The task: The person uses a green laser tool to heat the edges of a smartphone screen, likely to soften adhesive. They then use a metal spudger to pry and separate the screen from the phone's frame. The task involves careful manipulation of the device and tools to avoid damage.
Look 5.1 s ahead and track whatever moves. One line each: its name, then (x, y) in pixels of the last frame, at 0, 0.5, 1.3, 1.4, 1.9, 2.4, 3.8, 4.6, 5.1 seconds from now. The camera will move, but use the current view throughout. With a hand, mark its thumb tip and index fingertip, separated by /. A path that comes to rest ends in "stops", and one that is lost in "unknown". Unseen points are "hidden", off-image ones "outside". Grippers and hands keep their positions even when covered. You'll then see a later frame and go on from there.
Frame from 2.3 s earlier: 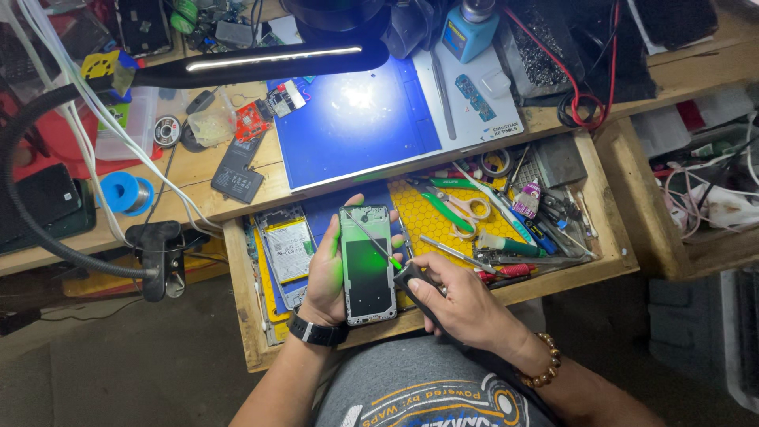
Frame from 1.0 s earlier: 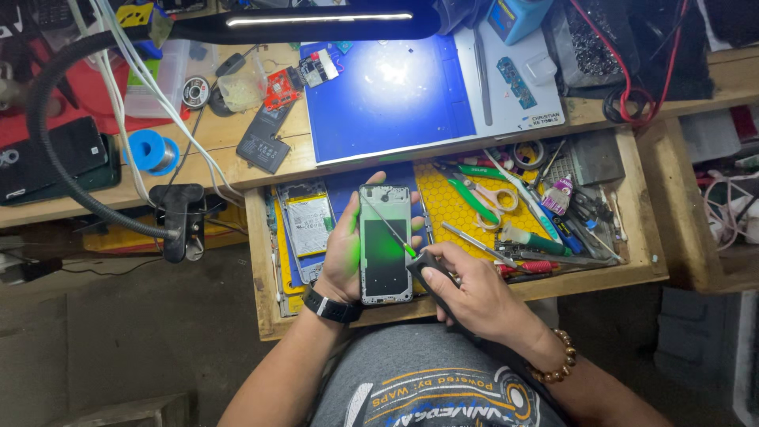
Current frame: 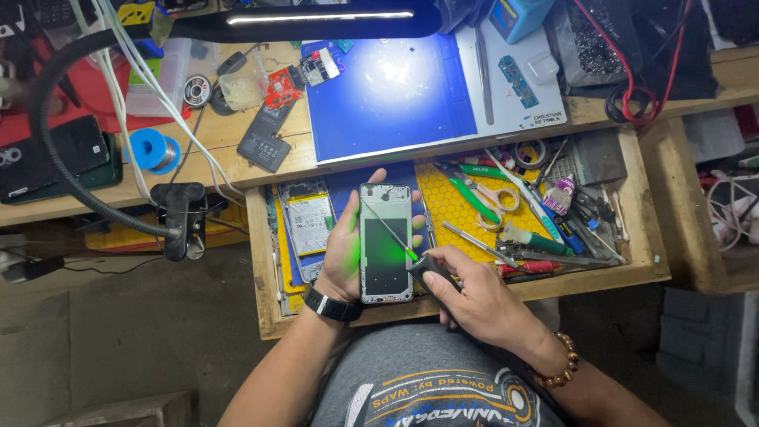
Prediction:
black rotary tool with green light and metal rod: (423, 267) (436, 259) (458, 256) (458, 255) (458, 255) (457, 255) (476, 246) (486, 241) (477, 237)
left hand: (353, 191)/(385, 170) (355, 192)/(388, 172) (351, 192)/(384, 173) (350, 192)/(383, 174) (348, 192)/(382, 175) (349, 192)/(383, 175) (363, 195)/(408, 191) stops
right hand: (428, 277)/(426, 264) (439, 267)/(434, 255) (461, 262)/(460, 247) (461, 263)/(461, 247) (461, 263)/(461, 246) (459, 264)/(459, 247) (477, 260)/(476, 231) (489, 256)/(489, 222) (477, 254)/(477, 220)

